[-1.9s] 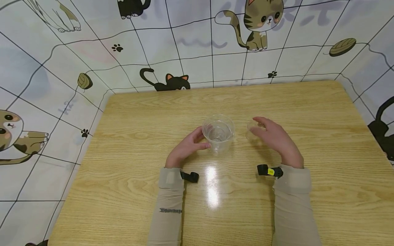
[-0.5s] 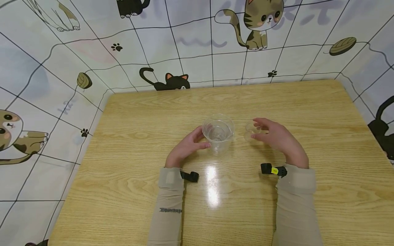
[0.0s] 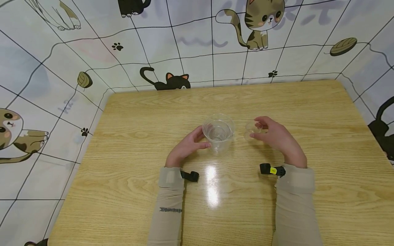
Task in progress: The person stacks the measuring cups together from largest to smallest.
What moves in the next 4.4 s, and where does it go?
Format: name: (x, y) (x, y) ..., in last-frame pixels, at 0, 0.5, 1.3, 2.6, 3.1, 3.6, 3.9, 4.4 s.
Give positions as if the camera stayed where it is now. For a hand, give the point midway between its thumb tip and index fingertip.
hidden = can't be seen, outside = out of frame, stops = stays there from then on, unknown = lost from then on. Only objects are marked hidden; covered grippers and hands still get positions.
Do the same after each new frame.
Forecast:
small clear plastic measuring cup: (254, 131) (254, 130) (253, 130) (251, 130) (248, 130) (248, 129) (246, 129) (244, 127)
right hand: (255, 126) (255, 126) (255, 126) (255, 125) (254, 123) (253, 122) (251, 121) (245, 122)

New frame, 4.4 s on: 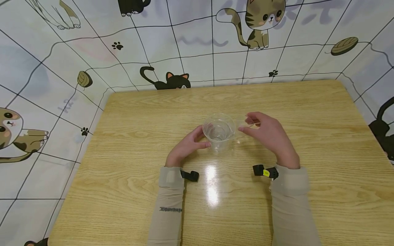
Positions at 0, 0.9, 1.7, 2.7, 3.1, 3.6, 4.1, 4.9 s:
small clear plastic measuring cup: (244, 127) (242, 126) (242, 125) (244, 124) (244, 122) (244, 121) (244, 119) (241, 116)

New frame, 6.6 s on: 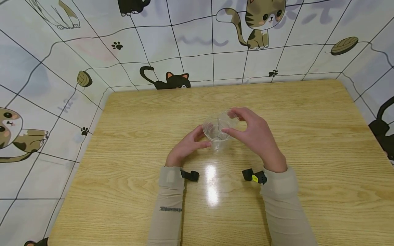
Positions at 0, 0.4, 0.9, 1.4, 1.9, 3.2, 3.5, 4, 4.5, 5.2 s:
right hand: (228, 121) (228, 122) (228, 122) (226, 122) (225, 123) (223, 125) stops

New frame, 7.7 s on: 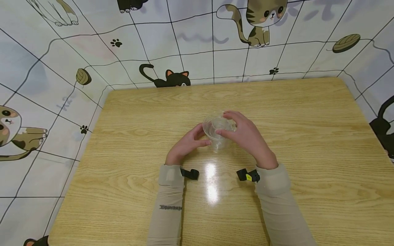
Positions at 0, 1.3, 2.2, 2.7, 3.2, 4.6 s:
right hand: (222, 123) (220, 124) (219, 126) (219, 127) (219, 128) (220, 134)

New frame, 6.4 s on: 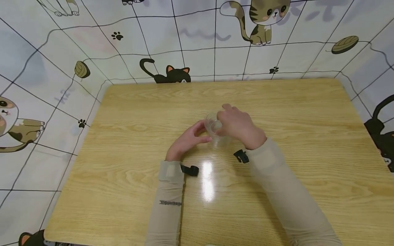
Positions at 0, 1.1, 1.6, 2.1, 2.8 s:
right hand: (220, 128) (218, 123) (217, 119) (226, 112) (238, 113)

